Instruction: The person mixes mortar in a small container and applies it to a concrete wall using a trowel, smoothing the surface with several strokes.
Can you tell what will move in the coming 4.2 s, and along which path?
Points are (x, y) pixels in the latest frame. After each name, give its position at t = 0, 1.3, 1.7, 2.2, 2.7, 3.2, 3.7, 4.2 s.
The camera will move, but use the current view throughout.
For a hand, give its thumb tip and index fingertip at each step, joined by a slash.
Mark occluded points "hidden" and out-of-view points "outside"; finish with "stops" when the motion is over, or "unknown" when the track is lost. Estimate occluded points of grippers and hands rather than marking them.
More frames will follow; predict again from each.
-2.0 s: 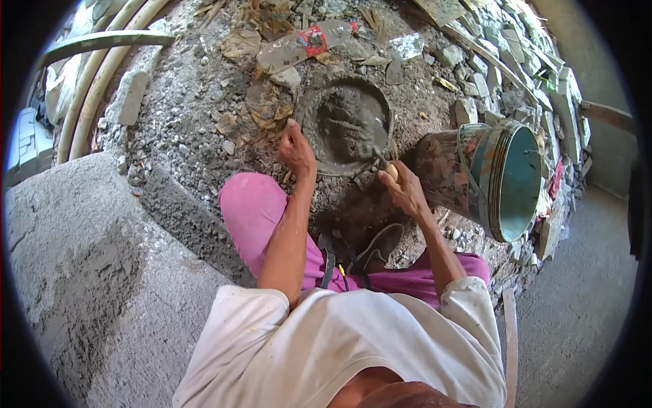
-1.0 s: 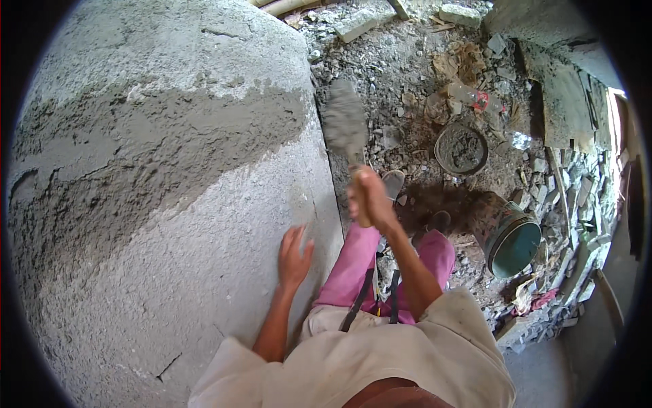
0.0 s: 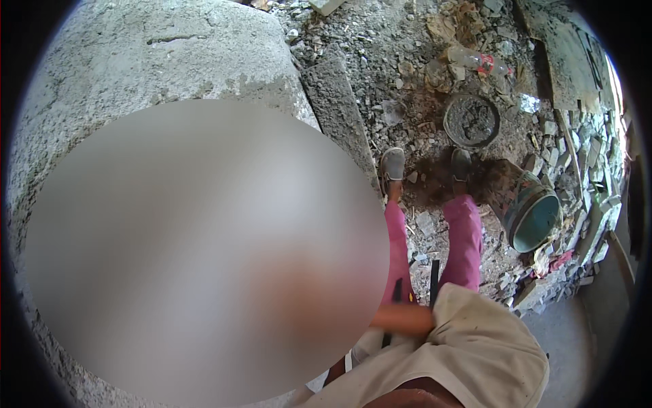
steel trowel with wooden handle: hidden (468, 145) (473, 120) (213, 298) (487, 134) (475, 151) (425, 152) (261, 148)
left hand: (344, 315)/(342, 312) (258, 370)/(237, 368) outside unknown
right hand: (262, 292)/(261, 262) (483, 172)/(464, 175) (453, 159)/(452, 149) (250, 363)/(240, 333) (488, 149)/(491, 151) (481, 166)/(476, 174) (437, 185)/(419, 179) (250, 191)/(262, 177)

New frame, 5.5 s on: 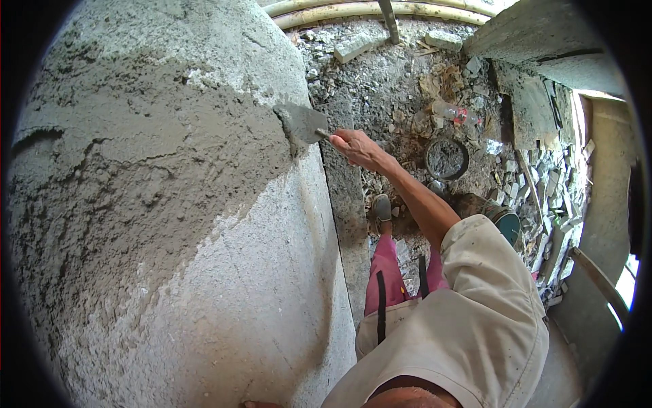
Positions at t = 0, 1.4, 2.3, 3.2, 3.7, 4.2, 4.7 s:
steel trowel with wooden handle: (313, 129) (311, 144) (312, 144) (327, 163) (344, 147) (323, 161) (324, 160)
right hand: (333, 137)/(338, 148) (324, 143)/(321, 156) (322, 153)/(324, 156) (344, 173)/(350, 176) (356, 157)/(348, 164) (343, 166)/(346, 176) (346, 161)/(345, 172)

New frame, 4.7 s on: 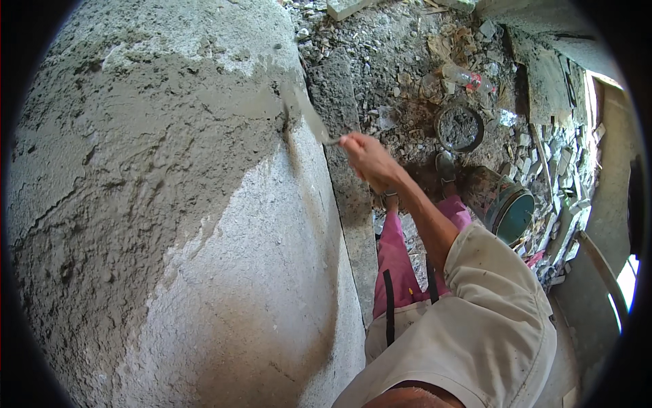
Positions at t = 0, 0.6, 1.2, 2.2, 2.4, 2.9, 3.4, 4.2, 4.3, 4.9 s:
steel trowel with wooden handle: (320, 133) (253, 159) (308, 105) (470, 146) (457, 143) (480, 158) (446, 185) (329, 110) (312, 105) (266, 139)
right hand: (348, 134)/(348, 148) (293, 177)/(290, 177) (317, 108)/(314, 118) (468, 158)/(471, 158) (458, 151)/(457, 156) (485, 184)/(480, 184) (447, 225)/(422, 219) (345, 156)/(349, 142) (337, 146)/(344, 136) (281, 154)/(275, 177)

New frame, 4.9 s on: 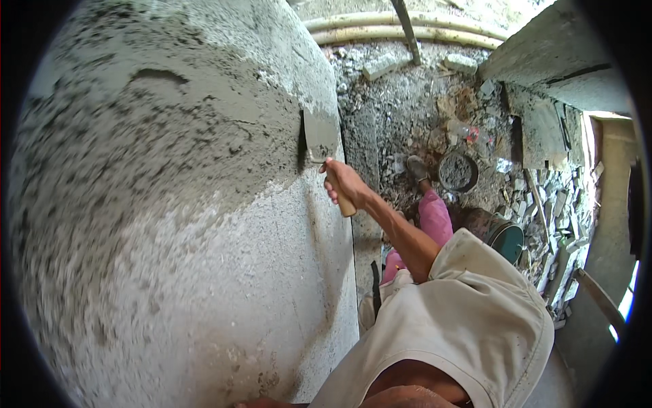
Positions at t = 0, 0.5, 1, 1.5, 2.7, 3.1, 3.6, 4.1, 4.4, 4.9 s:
steel trowel with wooden handle: (322, 151) (336, 169) (322, 147) (334, 145) (342, 137) (444, 158) (464, 183) (466, 189) (453, 176) (439, 154)
left hand: (233, 406)/outside outside outside outside/(225, 407) (224, 392)/outside (193, 384)/(177, 404) unknown
right hand: (329, 160)/(322, 174) (349, 169)/(338, 181) (330, 151)/(323, 165) (383, 210)/(375, 189) (363, 134)/(364, 147) (443, 176)/(444, 182) (465, 201)/(469, 197) (473, 203)/(474, 207) (466, 199)/(459, 206) (429, 198)/(411, 193)

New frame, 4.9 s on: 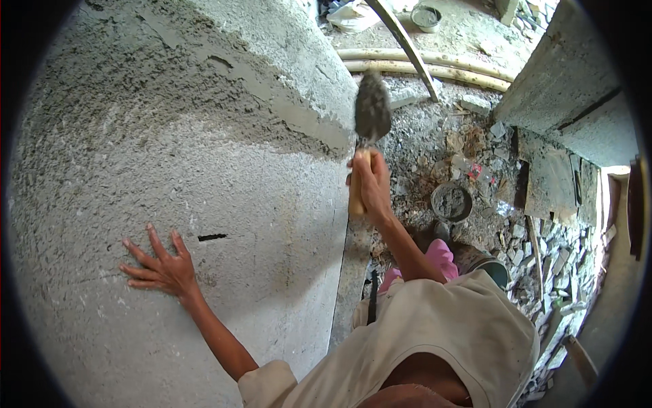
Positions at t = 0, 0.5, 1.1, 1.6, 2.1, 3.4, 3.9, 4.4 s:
steel trowel with wooden handle: (370, 130) (184, 102) (306, 130) (247, 113) (337, 98) (470, 190) (453, 211) (454, 211)
left hand: (173, 232)/(150, 224) (178, 231)/(156, 223) (180, 236)/(157, 229) (183, 228)/(164, 222) (187, 229)/(169, 221) (226, 247)/(206, 237) unknown
right hand: (355, 156)/(350, 158) (184, 159)/(193, 140) (310, 139)/(310, 147) (256, 123)/(254, 135) (352, 107)/(354, 117) (475, 210)/(479, 207) (452, 220)/(457, 220) (454, 231)/(461, 229)

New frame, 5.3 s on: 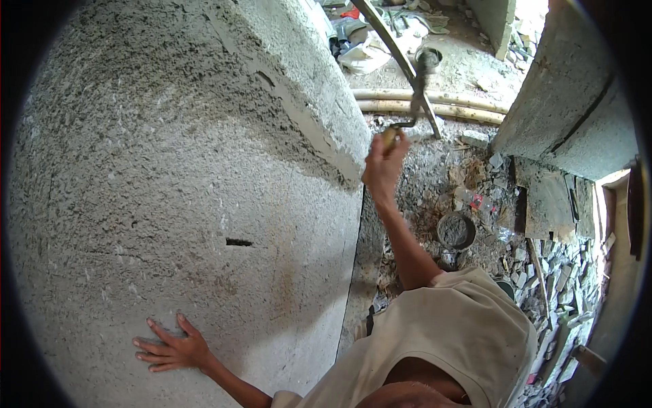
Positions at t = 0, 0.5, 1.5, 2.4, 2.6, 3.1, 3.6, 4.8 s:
steel trowel with wooden handle: (414, 109) (261, 90) (256, 77) (263, 89) (377, 151) (476, 226) (458, 240) (394, 83)
left hand: (176, 315)/(147, 320) (180, 313)/(151, 314) (178, 303)/(149, 306) (189, 302)/(162, 300) (176, 308)/(149, 308) (363, 328)/(347, 315) (361, 363)/(347, 359) (185, 353)/(165, 364)
right hand: (376, 136)/(391, 130) (282, 128)/(284, 120) (274, 86)/(272, 98) (281, 90)/(277, 105) outside (480, 242)/(484, 239) (458, 247)/(460, 248) (386, 116)/(381, 113)

